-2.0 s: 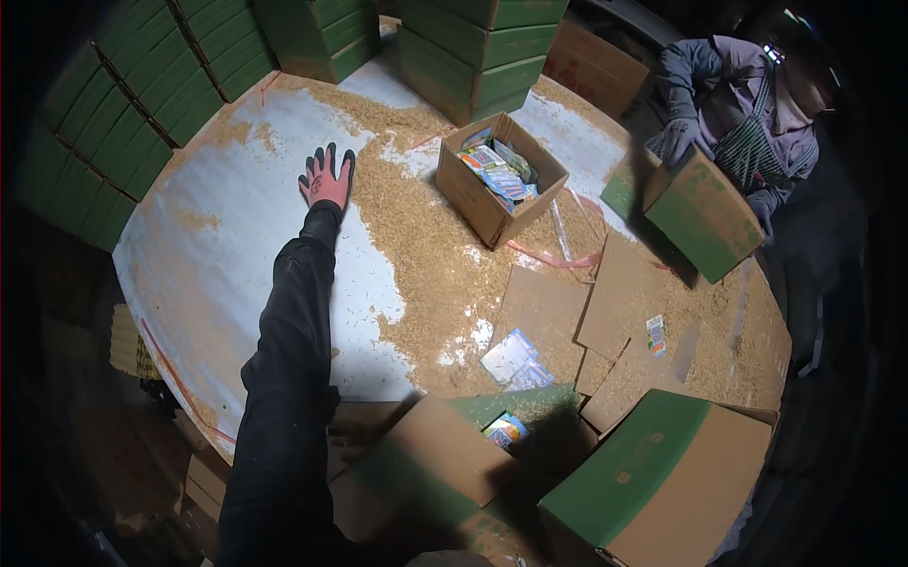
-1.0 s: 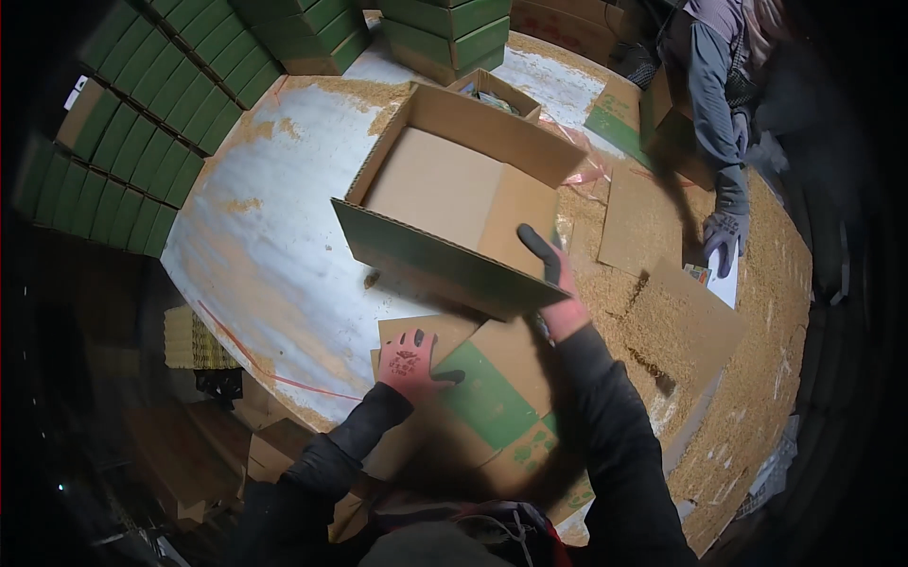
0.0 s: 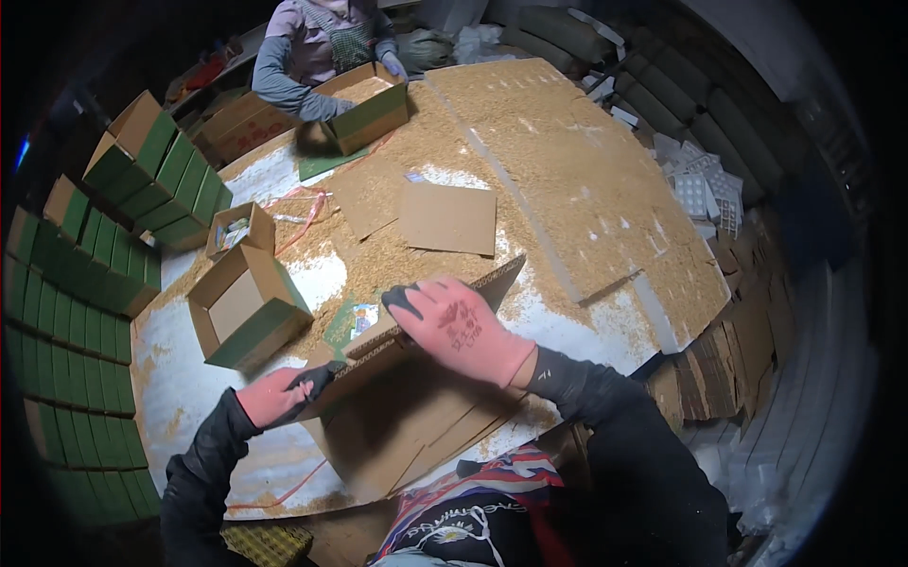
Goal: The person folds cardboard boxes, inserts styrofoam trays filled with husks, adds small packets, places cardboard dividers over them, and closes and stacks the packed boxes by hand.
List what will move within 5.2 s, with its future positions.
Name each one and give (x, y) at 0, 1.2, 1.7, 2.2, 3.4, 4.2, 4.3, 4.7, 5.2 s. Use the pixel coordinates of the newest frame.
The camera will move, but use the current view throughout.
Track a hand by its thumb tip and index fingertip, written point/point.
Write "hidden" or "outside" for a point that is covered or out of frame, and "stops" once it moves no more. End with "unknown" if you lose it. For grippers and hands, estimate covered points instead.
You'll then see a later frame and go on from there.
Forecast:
green and brown cardboard box: (404, 340) (397, 362) (364, 376) (352, 405) (376, 368) (351, 366) (419, 377) (432, 396) (416, 409)
white foam tray of husks: hidden hidden (564, 249) (536, 234) (506, 258) (425, 381) (428, 373) (400, 367) (400, 367)
left hand: (310, 384)/(318, 366) (324, 347)/(286, 299) (277, 385)/(266, 372) (278, 397)/(253, 386) (302, 367)/(285, 345) (340, 341)/(328, 330) (349, 348)/(330, 331) (331, 402)/(305, 374) (309, 434)/(289, 408)
right hand: (429, 335)/(410, 317) (441, 339)/(481, 281) (451, 344)/(457, 324) (480, 246)/(484, 223) (577, 280)/(573, 261) (501, 369)/(516, 322) (496, 364)/(515, 321) (475, 294)/(479, 255) (459, 268)/(458, 259)

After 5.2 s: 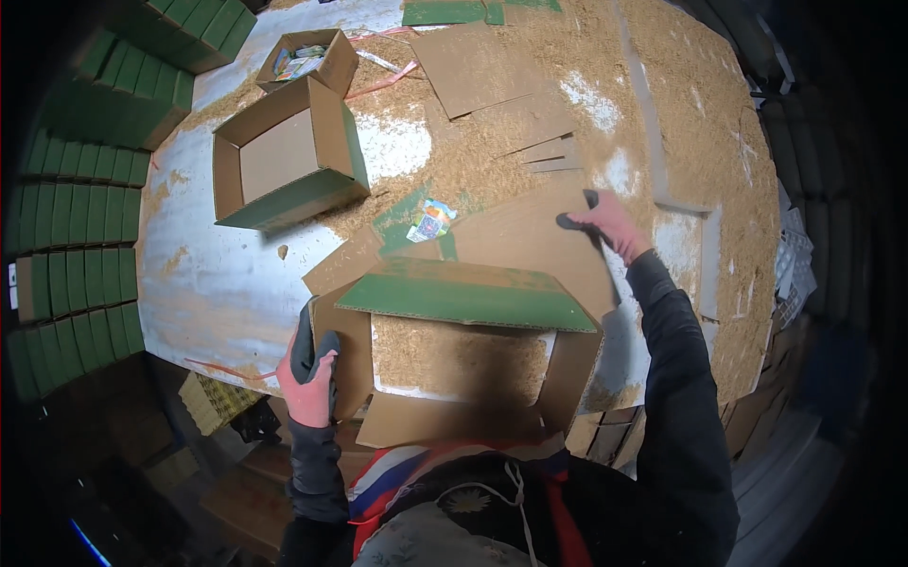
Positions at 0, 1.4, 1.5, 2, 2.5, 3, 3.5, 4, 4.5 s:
green and brown cardboard box: (454, 354) (504, 334) (504, 334) (504, 334) (504, 334) (524, 375) (521, 334) (260, 140) (254, 160)
green and brown cardboard box: (348, 269) (348, 269) (348, 269) (348, 269) (348, 269) (348, 269) (348, 269) (348, 269) (468, 341)
cardboard divider sheet: hidden (607, 94) (561, 111) (588, 161) (694, 198) (522, 383) (513, 343) (235, 151) (227, 163)
small colourful packet: (431, 220) hidden hidden (427, 238) hidden hidden hidden hidden hidden
left hand: (325, 355)/(309, 314) (371, 220)/(363, 208) (398, 206)/(387, 194) (425, 233)/(409, 220) (506, 385)/(523, 342) (406, 332)/(398, 292) (448, 315)/(416, 275) (285, 215)/(274, 211) (447, 337)/(418, 321)
right hand: (572, 217)/(572, 202) (645, 156)/(647, 164) (624, 161)/(625, 167) (621, 219)/(617, 223) (668, 325)/(670, 304) (626, 382)/(631, 362) (576, 341)/(600, 293) (306, 112)/(315, 99) (669, 329)/(700, 324)

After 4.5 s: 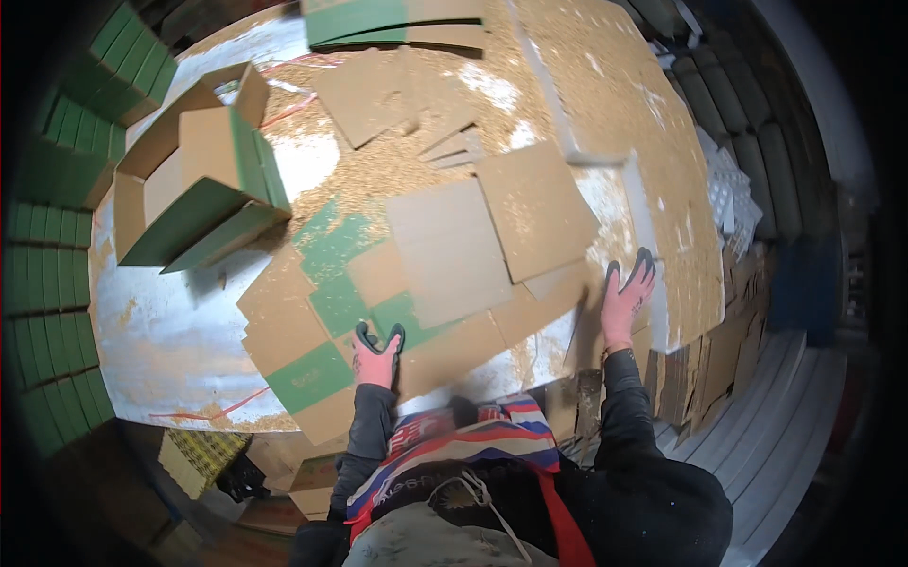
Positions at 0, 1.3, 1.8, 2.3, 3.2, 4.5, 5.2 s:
green and brown cardboard box: (404, 323) (515, 306) (514, 229) (490, 247) (453, 291) (444, 274) (535, 302)
cardboard divider sheet: (536, 208) (536, 208) (536, 208) (536, 208) (536, 208) (536, 208) (510, 122)
grey cardboard divider sheet: (447, 251) (447, 251) (447, 251) (447, 251) (447, 251) (447, 251) (414, 182)
left hand: (390, 335)/(360, 327) (353, 344)/(347, 333) (380, 209)/(365, 154) (511, 260)/(532, 229) (365, 273)/(341, 241) (457, 222)/(455, 187) (381, 185)/(338, 175)
right hand: (608, 270)/(639, 257) (595, 293)/(585, 279) (601, 313)/(601, 307) (539, 300)/(570, 241) (589, 290)/(597, 267) (617, 279)/(615, 257) (553, 192)/(534, 184)

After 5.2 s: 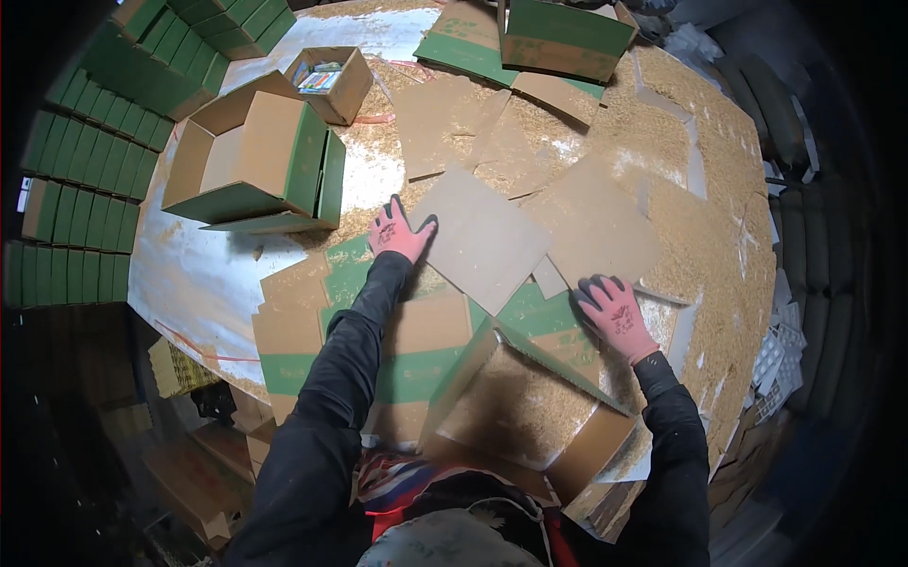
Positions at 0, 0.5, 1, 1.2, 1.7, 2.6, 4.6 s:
cardboard divider sheet: (593, 227) (605, 215) (605, 215) (605, 215) (605, 215) (695, 228) (535, 406)
grey cardboard divider sheet: (480, 238) (567, 264) stops
small brown box of packets: (328, 82) (328, 82) (401, 89) (433, 96) stops
left hand: (443, 231)/(408, 202) (492, 171)/(481, 148) (438, 109)/(431, 97) (429, 89)/(429, 71) (409, 94)/(420, 85) (494, 374)/(499, 324) (457, 374)/(478, 345)
right hand: (604, 314)/(590, 298) (676, 283)/(704, 257) (645, 282)/(662, 249) (643, 273)/(654, 239) (634, 230)/(646, 206) (729, 303)/(743, 280) (518, 464)/(527, 457)

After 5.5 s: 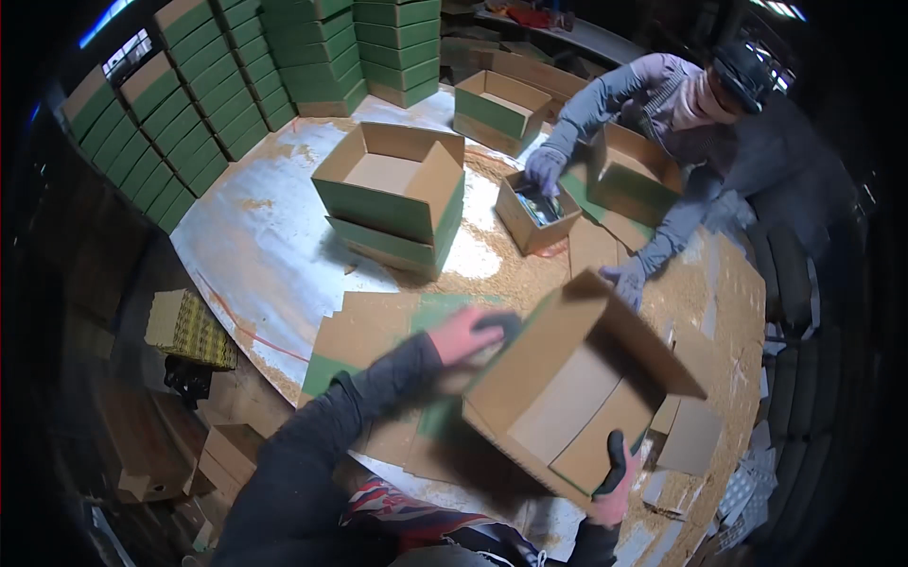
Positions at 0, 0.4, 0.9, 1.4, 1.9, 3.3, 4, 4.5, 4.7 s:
green and brown cardboard box: (582, 390) (375, 166) stops
green and brown cardboard box: (418, 390) (418, 390) (468, 422) (537, 429) (564, 412) (521, 448) (469, 418) (507, 472) (488, 437)
white foam tray of husks: hidden hidden hidden hidden hidden (697, 560) (646, 560) (603, 448) (586, 444)
cardboard divider sheet: (565, 404) (365, 153) stops
left hand: (499, 339)/(498, 306) (334, 218)/(325, 212) (442, 433)/(419, 418) (427, 380)/(401, 374) (529, 326)/(527, 299) (481, 376)/(478, 342) (445, 353)/(440, 327) (527, 386)/(532, 373) (528, 366)/(531, 352)
right hand: (612, 434)/(619, 416) (423, 169)/(439, 168) (528, 469)/(538, 453) (603, 470)/(608, 466) (588, 509)/(589, 502) (571, 485)/(583, 475) outside (643, 489)/(624, 465) (635, 476)/(632, 455)

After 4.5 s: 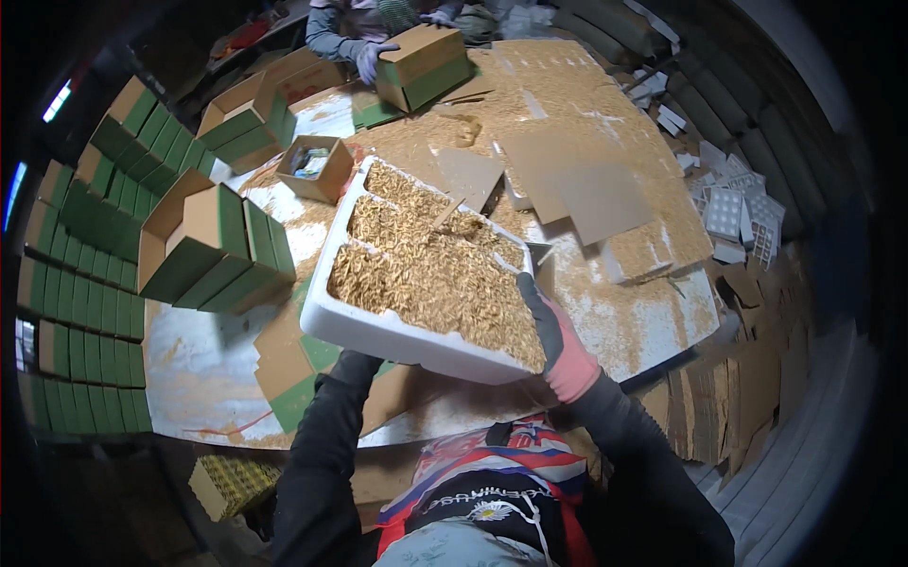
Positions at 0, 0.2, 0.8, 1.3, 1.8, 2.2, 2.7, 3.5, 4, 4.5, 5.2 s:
green and brown cardboard box: (440, 361) (409, 347) (466, 298) (463, 304) (457, 300) (442, 311) (434, 313) (441, 288) (458, 306) stops
white foam tray of husks: (426, 276) (451, 286) (462, 307) stops
cardboard divider sheet: (418, 166) (418, 166) (418, 166) (418, 166) (418, 166) (418, 166) (418, 166) (418, 166) (397, 184) (423, 156) (409, 234)
handful of husks: hidden hidden hidden hidden hidden hidden (605, 299) (489, 238) hidden hidden hidden
left hand: (387, 286)/(389, 274) (382, 273)/(382, 261) (389, 264)/(380, 256) (382, 271)/(374, 258) (380, 270)/(370, 257) (360, 275)/(352, 265) (336, 279)/(329, 269) (360, 273)/(345, 261) (354, 258)/(344, 244) (294, 168)/(288, 169) (338, 264)/(328, 234)
right hand: (529, 276)/(497, 273) (529, 273)/(517, 259) (513, 298)/(523, 274) (492, 271)/(490, 269) (499, 273)/(499, 276) (676, 297)/(696, 300) (600, 301)/(625, 290) (484, 258)/(485, 228) (444, 184)/(458, 182) (480, 156)/(480, 165) (506, 283)/(489, 276)

